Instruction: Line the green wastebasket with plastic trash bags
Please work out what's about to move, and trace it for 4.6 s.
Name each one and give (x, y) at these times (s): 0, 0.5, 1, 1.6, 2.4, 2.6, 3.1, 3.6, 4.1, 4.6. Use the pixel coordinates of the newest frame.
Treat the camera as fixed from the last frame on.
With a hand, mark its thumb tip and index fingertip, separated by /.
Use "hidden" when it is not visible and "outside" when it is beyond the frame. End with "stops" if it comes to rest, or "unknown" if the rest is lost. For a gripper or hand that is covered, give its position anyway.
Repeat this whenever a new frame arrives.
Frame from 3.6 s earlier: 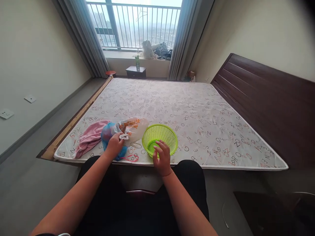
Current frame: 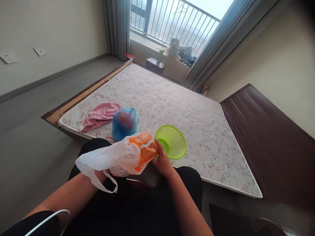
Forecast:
white plastic bag with orange print: (123, 156) (144, 124) (144, 120) (146, 123) stops
black plastic bag bundle: hidden (114, 128) (122, 119) (136, 127) (152, 135) stops
blue plastic bag with red drawstring: (125, 125) (125, 125) (125, 125) (125, 125) (120, 126) (119, 126) (111, 138) (137, 161) (132, 163) (142, 162)
right hand: (149, 158)/(151, 142) (157, 120)/(159, 121) (155, 115)/(156, 110) (179, 185)/(176, 181) (155, 169)/(151, 168) (123, 156)/(124, 146) (123, 138)/(123, 139) (144, 144)/(144, 145) (138, 152)/(138, 152) (155, 146)/(155, 145)

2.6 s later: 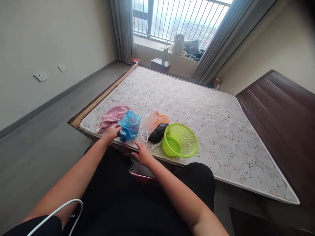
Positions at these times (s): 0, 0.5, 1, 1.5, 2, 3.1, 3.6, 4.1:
blue plastic bag with red drawstring: (129, 126) (123, 135) (146, 156) (142, 157) (150, 157) (146, 155) (146, 155) (145, 162)
left hand: (125, 127)/(122, 127) (121, 133)/(115, 129) (142, 145)/(138, 147) (143, 151)/(143, 151) (146, 157)/(144, 159) (146, 150)/(147, 151) (134, 145)/(131, 149) (141, 146)/(139, 156)
right hand: (134, 154)/(135, 144) (133, 136)/(133, 137) (152, 141)/(152, 142) (147, 148)/(147, 149) (163, 142)/(163, 142) (152, 150)/(151, 149) (166, 146)/(166, 147) (148, 161)/(147, 155)

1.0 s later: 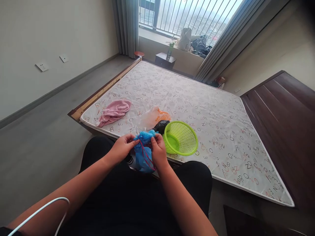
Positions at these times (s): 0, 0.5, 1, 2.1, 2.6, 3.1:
left hand: (141, 140)/(138, 142) (142, 146)/(142, 146) (145, 152)/(143, 154) (145, 145)/(146, 147) (133, 139)/(130, 143) (141, 141)/(138, 151)
right hand: (152, 137)/(151, 138) (146, 144)/(146, 144) (163, 139)/(162, 139) (151, 146)/(150, 145) (166, 143)/(165, 143) (146, 156)/(146, 151)

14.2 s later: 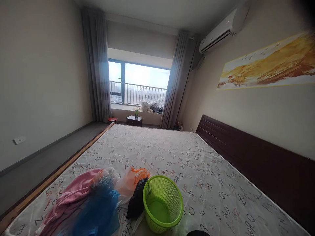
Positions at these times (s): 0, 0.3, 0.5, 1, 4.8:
white plastic bag with orange print: (133, 182) (133, 182) (133, 182) (133, 182) (173, 196)
black plastic bag bundle: (137, 199) (137, 199) (137, 199) (140, 191) (137, 194)

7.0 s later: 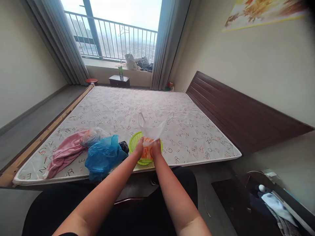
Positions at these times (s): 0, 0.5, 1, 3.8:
white plastic bag with orange print: (149, 138) (149, 142) (149, 144) (144, 147)
left hand: (148, 136)/(150, 135) (145, 149)/(143, 147) (143, 153)/(141, 155) unknown
right hand: (152, 137)/(151, 134) (152, 142)/(153, 142) unknown

